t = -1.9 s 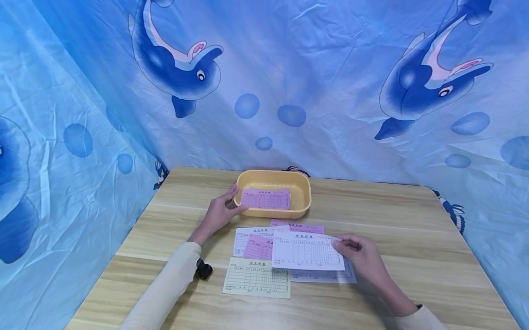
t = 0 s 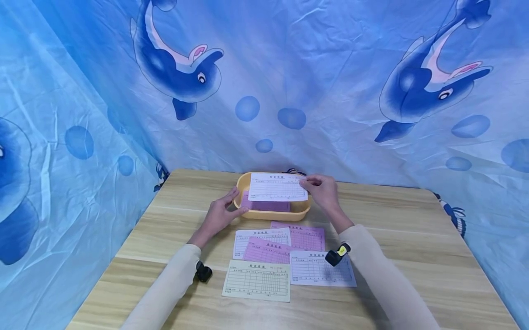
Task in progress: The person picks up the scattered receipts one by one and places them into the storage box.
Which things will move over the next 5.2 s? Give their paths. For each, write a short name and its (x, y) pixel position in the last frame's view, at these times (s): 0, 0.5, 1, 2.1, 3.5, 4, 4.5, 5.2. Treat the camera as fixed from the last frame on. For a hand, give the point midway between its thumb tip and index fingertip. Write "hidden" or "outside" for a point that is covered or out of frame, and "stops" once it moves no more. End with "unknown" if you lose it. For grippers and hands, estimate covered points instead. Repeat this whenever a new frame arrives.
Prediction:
white receipt: (278, 187) (270, 192) (265, 196) (264, 203) stops
right hand: (297, 181) (288, 183) (280, 188) (294, 188) (332, 247) (335, 257) stops

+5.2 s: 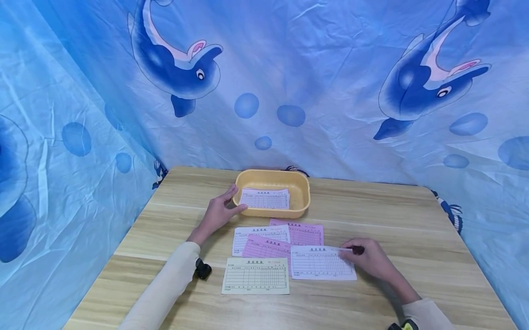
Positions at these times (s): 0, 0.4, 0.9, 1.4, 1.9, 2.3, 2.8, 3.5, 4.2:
white receipt: (322, 263) (323, 257) (324, 249) (320, 237) (312, 218) (300, 199) (287, 186) (270, 190) (264, 193)
right hand: (337, 256) (337, 249) (338, 239) (337, 229) (331, 210) (319, 192) (303, 179) (288, 185) (277, 186)

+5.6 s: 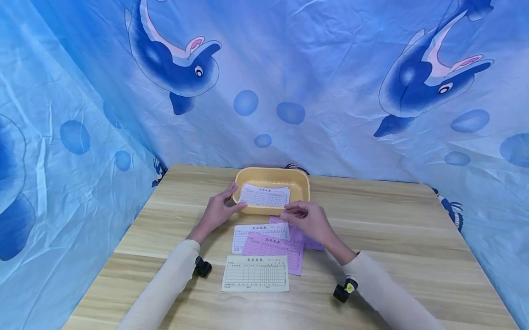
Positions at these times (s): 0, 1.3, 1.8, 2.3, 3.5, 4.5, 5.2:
pale yellow receipt: (255, 273) (256, 273) (258, 274) (260, 273) (264, 244) (272, 198) (272, 183)
right hand: (279, 215) (274, 262) (277, 264) (278, 261) (284, 232) (292, 186) (290, 174)

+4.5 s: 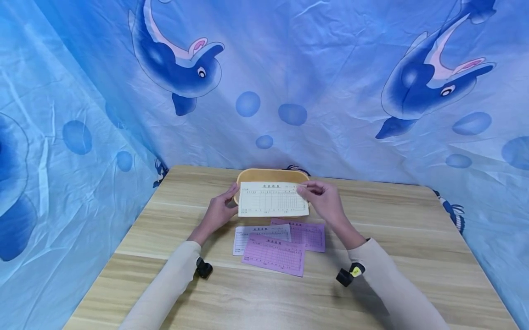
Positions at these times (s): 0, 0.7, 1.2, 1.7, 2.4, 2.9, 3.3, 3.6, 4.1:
pale yellow receipt: (274, 200) (274, 185) (269, 191) (267, 196) stops
right hand: (294, 188) (291, 176) (285, 180) (280, 183) (287, 184) (292, 203) (293, 229) (292, 242) (292, 249)

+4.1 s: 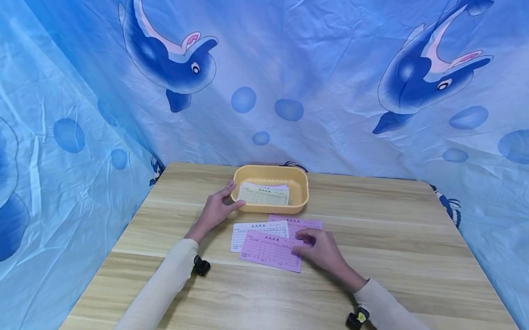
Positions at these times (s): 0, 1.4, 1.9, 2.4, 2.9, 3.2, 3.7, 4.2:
pink receipt: (271, 251) (274, 254) (277, 251) (278, 242) (278, 225) (279, 217) (280, 203) (276, 185)
right hand: (290, 246) (291, 245) (292, 237) (294, 229) (298, 216) (297, 204) (297, 188) (294, 173)

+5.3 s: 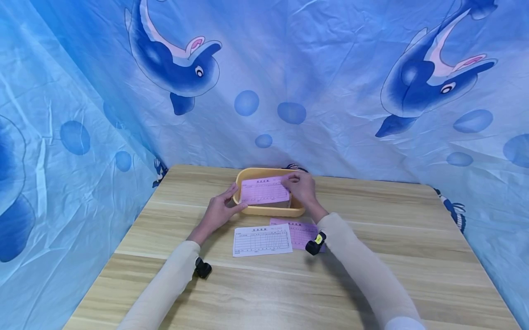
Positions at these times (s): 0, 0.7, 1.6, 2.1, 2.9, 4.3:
right hand: (280, 180) (276, 185) (282, 192) (281, 212) (281, 227) (280, 229)

